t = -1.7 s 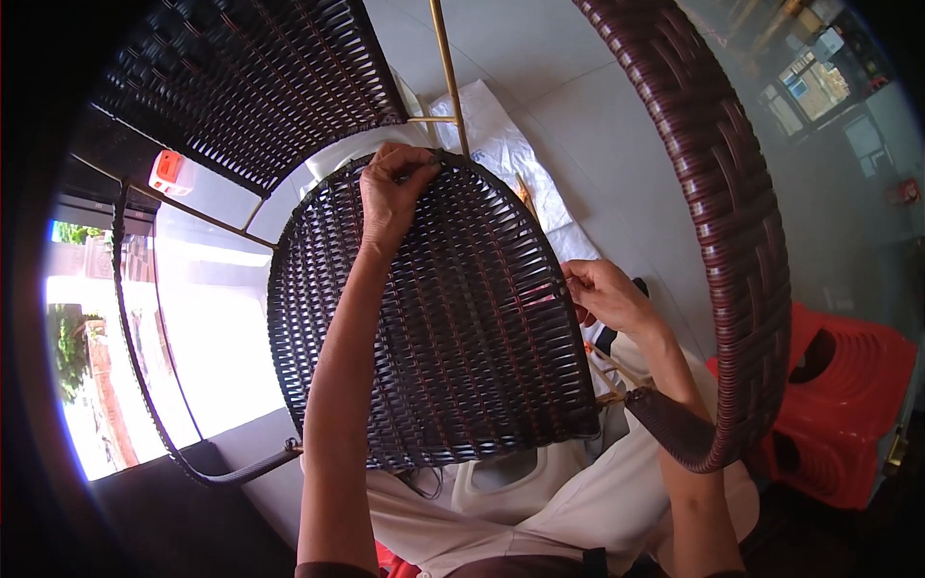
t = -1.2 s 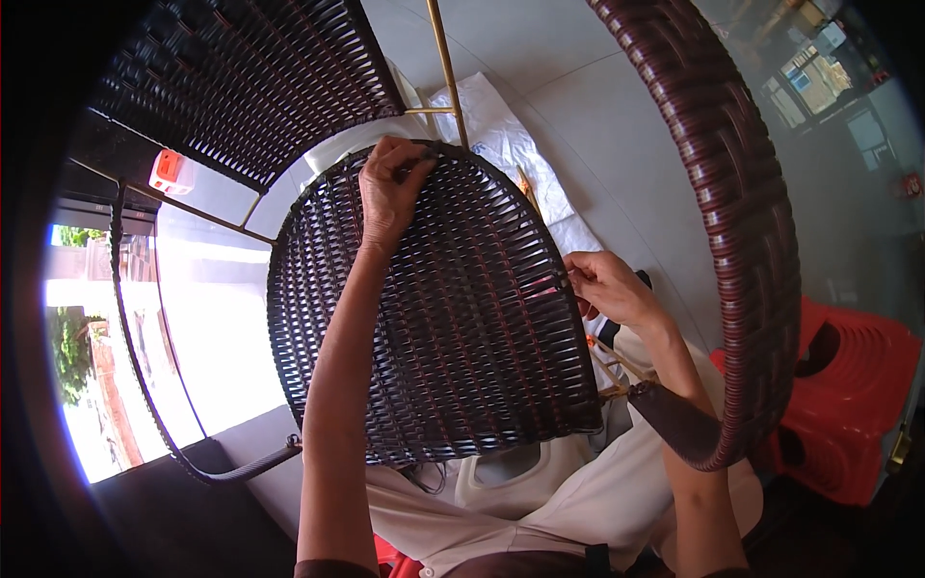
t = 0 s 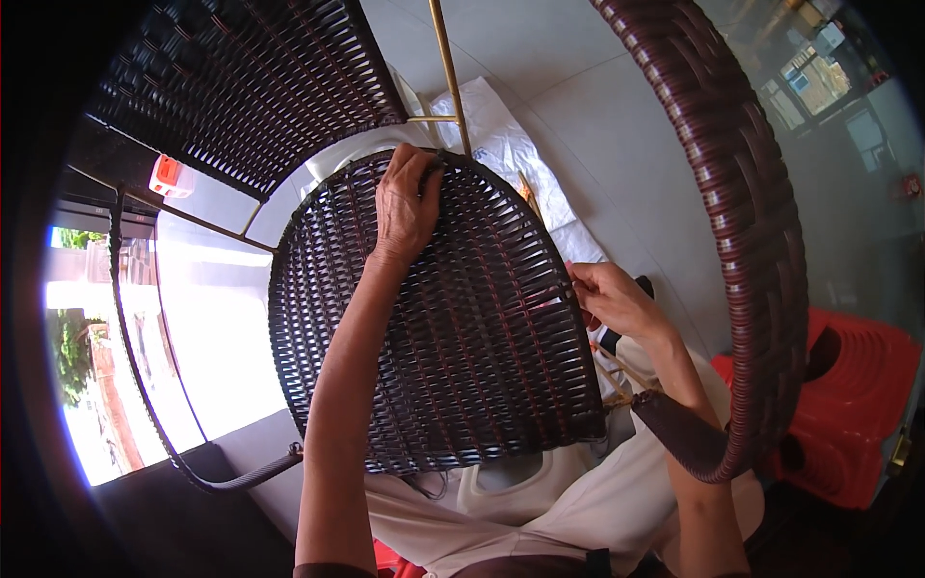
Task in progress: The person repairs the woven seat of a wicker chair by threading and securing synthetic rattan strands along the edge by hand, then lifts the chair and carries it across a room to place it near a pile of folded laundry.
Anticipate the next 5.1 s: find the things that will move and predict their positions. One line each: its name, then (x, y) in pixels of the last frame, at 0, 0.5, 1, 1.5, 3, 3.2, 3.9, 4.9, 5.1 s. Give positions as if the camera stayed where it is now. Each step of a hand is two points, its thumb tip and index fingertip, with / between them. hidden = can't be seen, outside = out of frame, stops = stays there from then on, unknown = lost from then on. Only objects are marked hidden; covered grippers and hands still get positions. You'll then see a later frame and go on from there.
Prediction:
dark brown wicker chair with gold frame: (428, 277) (428, 279) (428, 278) (428, 269) (371, 239) (371, 239) (370, 239) (362, 232) (359, 230)
right hand: (562, 289)/(556, 292) (566, 286)/(562, 294) (562, 285)/(556, 293) (760, 398)/(811, 366) (489, 210)/(466, 178) (490, 210)/(466, 175) (479, 214)/(461, 178) (460, 231)/(453, 187) (458, 239)/(449, 187)

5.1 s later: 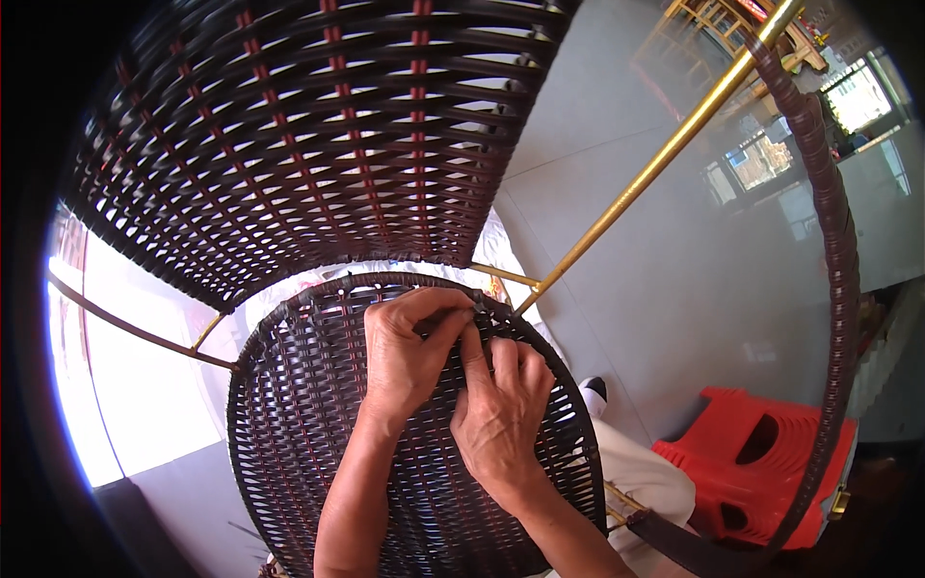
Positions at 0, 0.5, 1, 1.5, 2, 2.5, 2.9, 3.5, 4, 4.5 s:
dark brown wicker chair with gold frame: (354, 364) (352, 362) (350, 360) (345, 362) (341, 363) (344, 359) (340, 359) (456, 393) (458, 396) (434, 391)
left hand: (463, 313)/(467, 300) (460, 317)/(462, 306) (459, 318)/(464, 305) (454, 321)/(460, 307) (448, 321)/(455, 309) (451, 317)/(457, 303) (448, 316)/(452, 303) (453, 324)/(458, 313) (459, 317)/(452, 311) (433, 278)/(442, 284)
right hand: (472, 384)/(473, 329) (470, 382)/(472, 329) (467, 382)/(469, 327) (465, 377)/(471, 329) (462, 375)/(468, 329) (465, 379)/(468, 329) (461, 378)/(467, 329) (538, 355)/(541, 325) (531, 357)/(535, 325) (517, 298)/(510, 292)

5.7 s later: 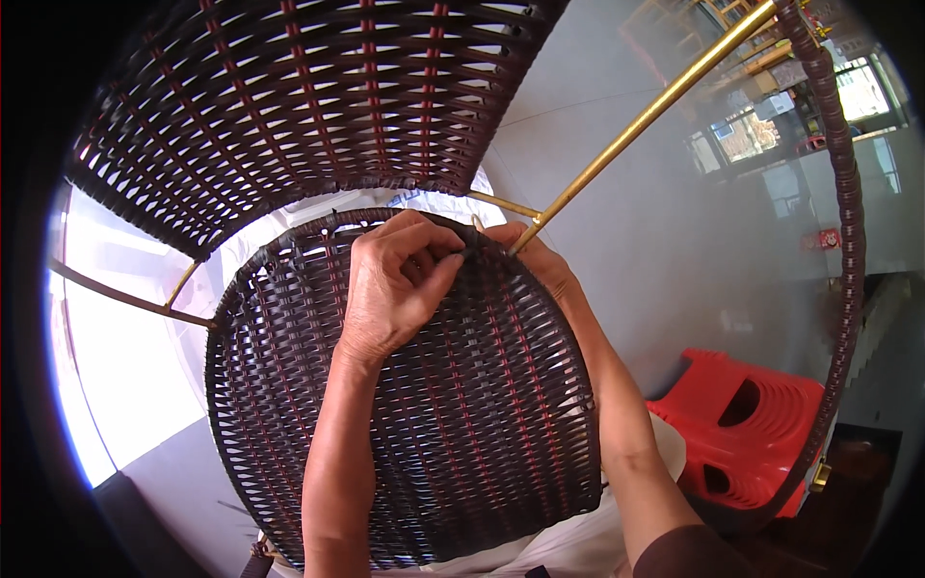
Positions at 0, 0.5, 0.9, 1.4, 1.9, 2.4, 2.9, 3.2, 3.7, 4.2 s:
left hand: (461, 262)/(463, 248) (456, 266)/(457, 254) (459, 268)/(456, 255) (441, 251)/(446, 240) (372, 205)/(370, 191) (371, 203)/(366, 195) (433, 227)/(434, 193) (442, 229)/(454, 204) unknown
right hand: (503, 237)/(475, 230) (487, 255)/(467, 245) (481, 253)/(468, 243) (483, 234)/(476, 231) (495, 247)/(476, 237) (473, 240)/(460, 230) (508, 250)/(491, 245) (496, 244)/(468, 228) (484, 251)/(458, 235) (499, 243)/(495, 233)

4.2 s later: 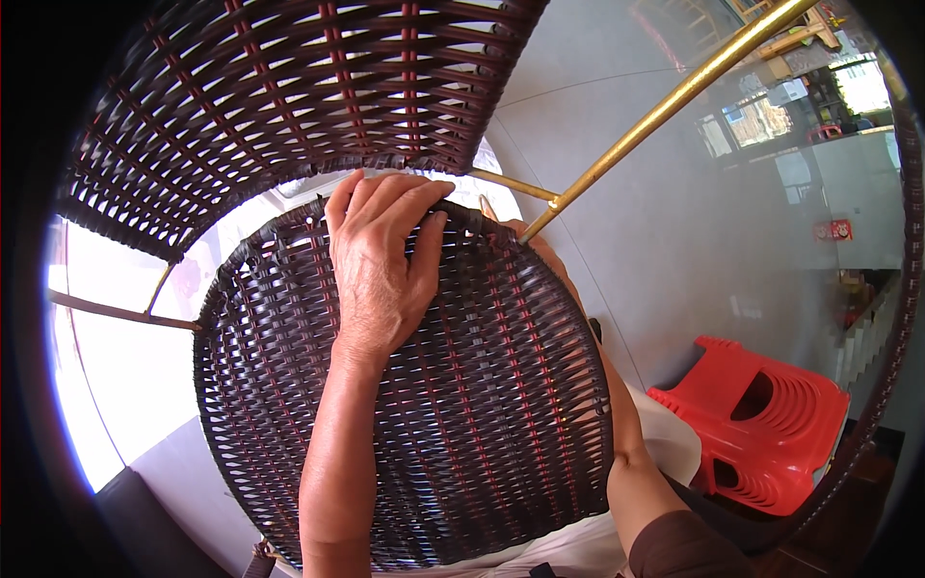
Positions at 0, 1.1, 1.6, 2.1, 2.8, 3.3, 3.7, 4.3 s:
dark brown wicker chair with gold frame: (413, 353) (418, 349) (417, 349) (415, 350) (410, 360) (421, 354) (428, 364) (369, 359)
left hand: (432, 213)/(440, 190) (430, 215)/(437, 190) (431, 215)/(438, 190) (435, 220)/(440, 191) (448, 260)/(459, 203) (456, 253)/(467, 212) (448, 260)/(471, 227) (457, 294)/(460, 258)
right hand: (500, 229)/(495, 218) (503, 239)/(497, 228) (502, 240)/(496, 228) (494, 241)/(488, 230) (481, 230)/(475, 222) (474, 242)/(452, 225) (475, 241)/(455, 222) (467, 245)/(442, 228)

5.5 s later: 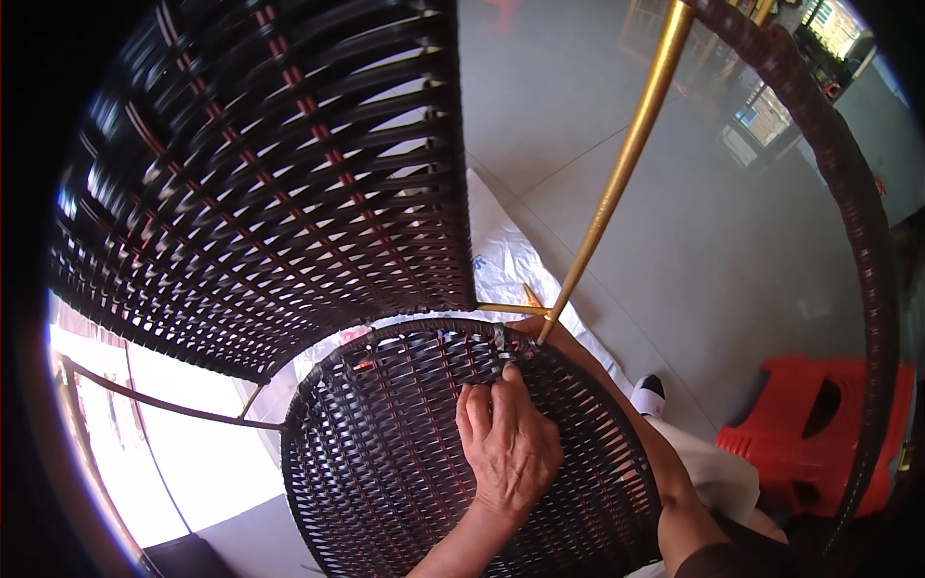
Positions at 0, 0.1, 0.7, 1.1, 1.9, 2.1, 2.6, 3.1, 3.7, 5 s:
dark brown wicker chair with gold frame: (434, 412) (431, 414) (376, 415) (458, 446) (466, 445) (467, 444) (459, 446) (466, 443) (468, 441) (487, 459)
left hand: (528, 415)/(507, 368) (527, 415)/(508, 369) (472, 367)/(464, 323) (472, 371)/(471, 319) (475, 366)/(476, 318) (476, 365)/(474, 320) (469, 365)/(467, 323) (474, 361)/(470, 318) (471, 360)/(474, 318) (487, 369)/(494, 350)
right hand: (495, 351)/(486, 351) (494, 348)/(485, 349) (497, 333)/(489, 331) (500, 332)/(494, 323) (510, 342)/(489, 334) (503, 342)/(483, 334) (489, 348)/(474, 339) (499, 348)/(484, 339) (496, 348)/(484, 343) (523, 334)/(493, 316)

